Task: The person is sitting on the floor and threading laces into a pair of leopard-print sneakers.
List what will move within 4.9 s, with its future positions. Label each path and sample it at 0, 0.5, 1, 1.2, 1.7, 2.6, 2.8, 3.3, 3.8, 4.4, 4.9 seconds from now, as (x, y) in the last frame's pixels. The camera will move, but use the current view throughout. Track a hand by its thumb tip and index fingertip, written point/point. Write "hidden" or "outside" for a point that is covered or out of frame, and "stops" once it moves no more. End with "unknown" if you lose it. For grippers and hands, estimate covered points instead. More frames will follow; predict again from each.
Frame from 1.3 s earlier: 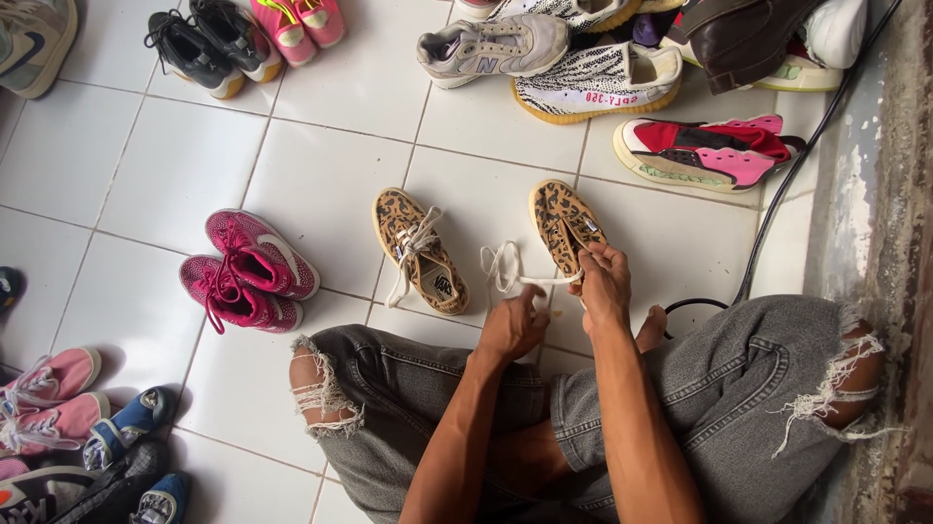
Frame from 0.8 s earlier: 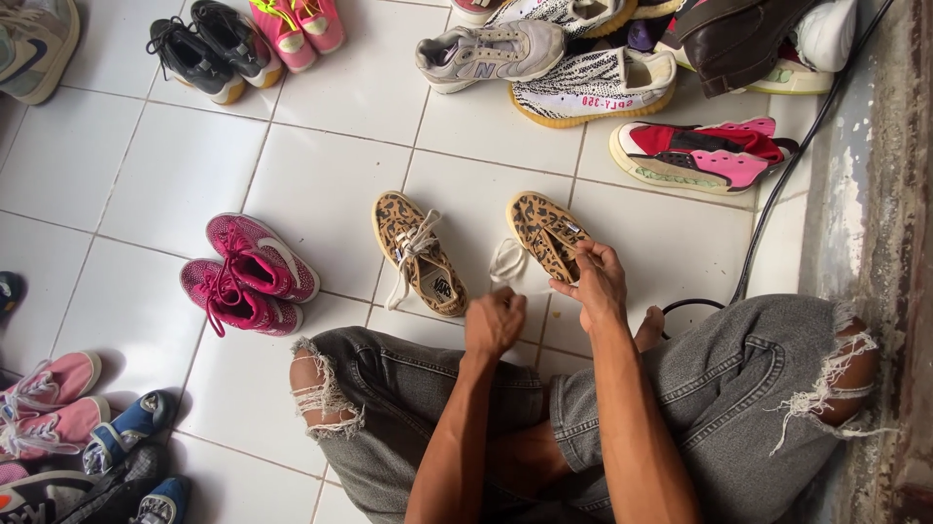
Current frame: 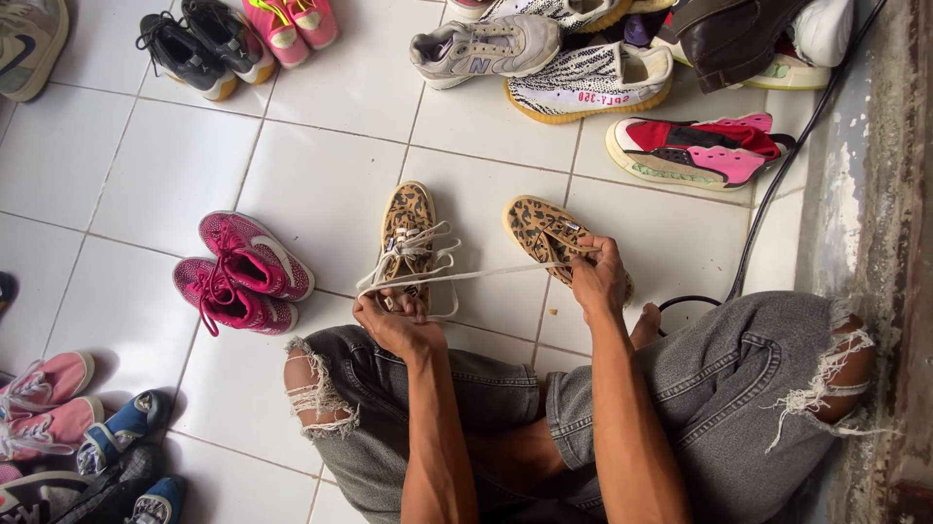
unlaced leopard-print sneaker: (558, 245) (549, 249) (533, 265) (528, 265) (541, 251) (544, 248) (543, 248) (542, 248) (539, 262) (540, 274) (537, 265)
white shoelace: (445, 277) (474, 262) (466, 273) (466, 269) (468, 276) (462, 268) stops
left hand: (366, 297)/(371, 298) (521, 282)/(492, 244) (456, 267)/(459, 269) (480, 269)/(476, 270) (487, 281)/(489, 275) (498, 277)/(501, 274) (518, 280)/(514, 282) (509, 283)/(510, 280) (505, 289)/(507, 288) (503, 287)/(499, 284) (506, 295)/(503, 292)
right hand: (578, 258)/(582, 247) (550, 265)/(563, 247) (543, 276)/(548, 259) (538, 266)/(559, 247) (553, 254)/(551, 233) (512, 285)/(507, 284) (516, 290)/(514, 291) (525, 286)/(523, 282) (543, 278)/(544, 271) (531, 296)/(529, 294) (543, 292)/(527, 296)

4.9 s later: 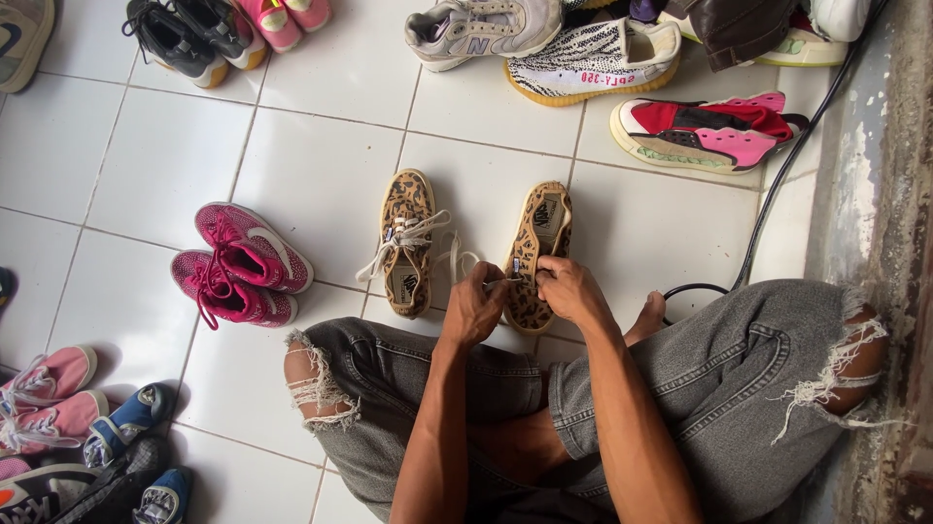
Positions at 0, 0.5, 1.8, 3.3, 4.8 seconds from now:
unlaced leopard-print sneaker: (539, 255) (537, 256) (530, 252) (543, 254) (514, 264)
left hand: (508, 286)/(505, 283) (506, 283)/(504, 279) (513, 300)/(497, 265) (523, 272)/(524, 268) (522, 287)/(526, 283)
right hand: (546, 283)/(530, 287) (540, 282)/(528, 281) (543, 264)/(535, 271) (541, 279)/(548, 299) (545, 269)/(538, 268)

